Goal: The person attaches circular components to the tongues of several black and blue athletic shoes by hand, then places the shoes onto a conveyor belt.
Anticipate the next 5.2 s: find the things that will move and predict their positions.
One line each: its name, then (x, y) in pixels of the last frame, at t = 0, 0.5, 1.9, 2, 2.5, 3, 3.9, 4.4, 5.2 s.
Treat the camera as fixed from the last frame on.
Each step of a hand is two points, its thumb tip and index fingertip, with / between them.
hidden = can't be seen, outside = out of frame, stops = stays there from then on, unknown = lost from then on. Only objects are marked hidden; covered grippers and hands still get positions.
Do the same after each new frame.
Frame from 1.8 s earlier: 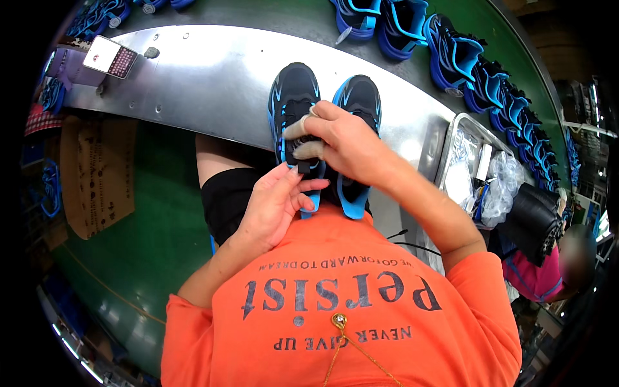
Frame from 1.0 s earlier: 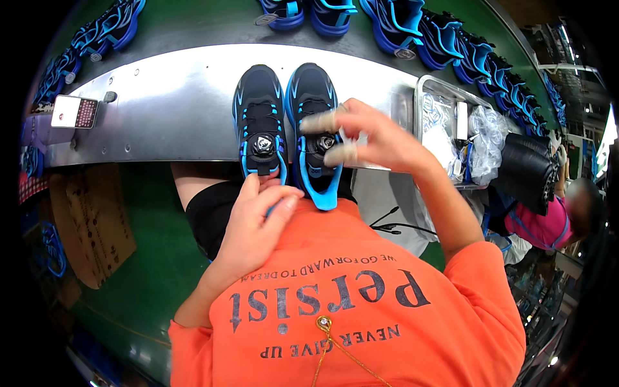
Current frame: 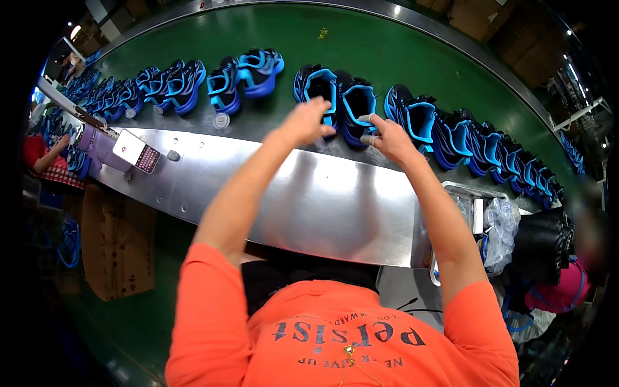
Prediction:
black and blue athletic shoe: (316, 97) (306, 224) (297, 235) (296, 237) (302, 238) (309, 238) (319, 236) (316, 235) (312, 235)
black and blue athletic shoe: (357, 111) (348, 222) (348, 239) (349, 240) (353, 240) stops
left hand: (329, 129)/(327, 105) (314, 294)/(309, 280) (317, 254)/(315, 242) (315, 258)/(318, 245) (321, 249)/(324, 237) (317, 248)/(326, 233) (310, 252)/(320, 231) (308, 249)/(314, 231) (312, 254)/(312, 230)
right hand: (361, 140)/(364, 121) (354, 291)/(351, 272) (360, 252)/(352, 239) (358, 253)/(357, 238) (361, 254)/(354, 232) (366, 255)/(356, 240) (358, 254)/(356, 235) (356, 265)/(355, 245) (366, 238)/(361, 222)

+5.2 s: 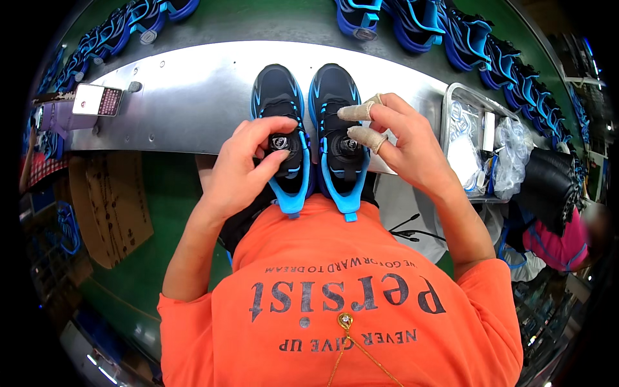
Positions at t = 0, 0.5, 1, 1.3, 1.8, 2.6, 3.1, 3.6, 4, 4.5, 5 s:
black and blue athletic shoe: (281, 135) (285, 136) (278, 140) (278, 139) (275, 138) (275, 142) (273, 140) (275, 131) (280, 128) (191, 4) (168, 17)
black and blue athletic shoe: (339, 135) (338, 137) (338, 137) (338, 137) (338, 137) (338, 137) (338, 137) (337, 134) (336, 134) outside outside
black and blue athletic shoe: (359, 15) (359, 15) (359, 15) (359, 15) (359, 15) (359, 15) (359, 15) (359, 15) (359, 15) (359, 15) (303, 33)
black and blue athletic shoe: (413, 23) (413, 23) (413, 23) (413, 23) (413, 23) (413, 23) (413, 23) (413, 23) (413, 23) (413, 23) (366, 53)
left hand: (287, 160)/(285, 129) (291, 159)/(279, 122) (277, 167)/(293, 145) (296, 162)/(282, 141) (246, 176)/(259, 184) (284, 153)/(264, 145) (273, 186)/(283, 185) (319, 210)/(324, 187) (333, 185)/(319, 183) outside (297, 89)/(291, 77)
right hand: (354, 137)/(348, 116) (312, 98)/(299, 79) (280, 106)/(265, 89) (284, 105)/(271, 89) (303, 134)/(286, 113) (286, 177)/(266, 136) (281, 163)/(272, 143) (348, 163)/(331, 133) (335, 157)/(341, 133) (390, 44)/(395, 24) (372, 109)/(373, 92)

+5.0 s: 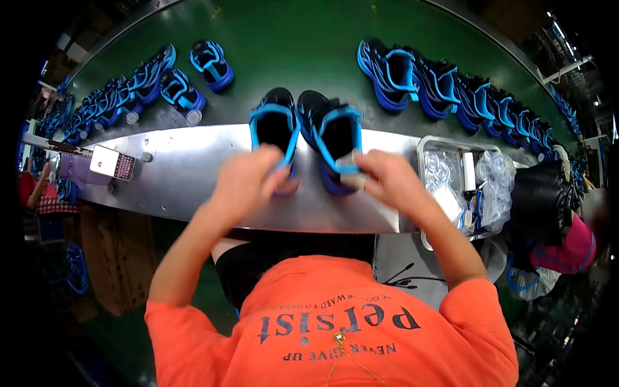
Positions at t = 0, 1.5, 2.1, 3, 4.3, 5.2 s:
black and blue athletic shoe: (275, 135) (273, 221) (269, 220) (269, 217) (270, 213) (264, 216)
black and blue athletic shoe: (331, 137) (322, 219) (318, 213) (319, 210) (318, 207) (315, 205)
left hand: (283, 170)/(278, 159) (288, 219)/(283, 205) (281, 225)/(279, 217) (274, 225)/(277, 207) (273, 227)/(273, 209) (262, 247)/(259, 240)
right hand: (347, 180)/(347, 164) (339, 224)/(321, 209) (330, 228)/(320, 206) (327, 227)/(320, 209) (322, 230)/(315, 208) (293, 217)/(271, 203)

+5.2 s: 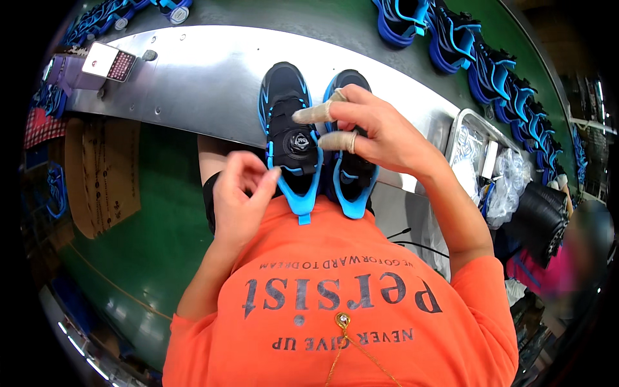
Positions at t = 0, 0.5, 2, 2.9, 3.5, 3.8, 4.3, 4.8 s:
black and blue athletic shoe: (292, 135) (288, 134) (299, 130) (305, 129) (300, 130) (299, 130) (307, 124) (245, 44)
black and blue athletic shoe: (352, 143) (352, 143) (352, 143) (352, 143) (352, 143) (352, 143) (360, 137) (294, 54)
left hand: (276, 173)/(272, 164) (282, 168)/(302, 166) (295, 169)/(308, 168) (318, 141)/(304, 128) (288, 168)/(302, 168) (287, 167)/(302, 164) (337, 198)/(339, 181) (262, 53)/(252, 66)
right hand: (329, 144)/(306, 121) (299, 147)/(281, 130) (312, 153)/(299, 135) (313, 157)/(300, 115) (315, 153)/(291, 124) (314, 158)/(294, 123) (363, 164)/(354, 134) (408, 102)/(408, 79)

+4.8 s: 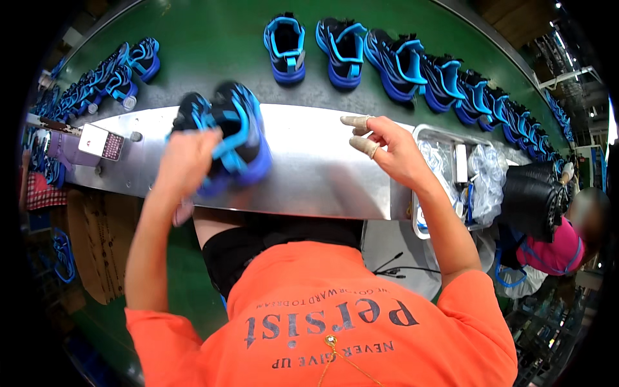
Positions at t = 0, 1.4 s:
black and blue athletic shoe: (196, 135) (163, 76)
black and blue athletic shoe: (240, 131) (201, 58)
black and blue athletic shoe: (285, 48) (277, 199)
black and blue athletic shoe: (341, 53) (325, 185)
left hand: (216, 134)/(213, 146) (283, 195)/(286, 173)
right hand: (349, 143)/(345, 120) (332, 177)/(323, 151)

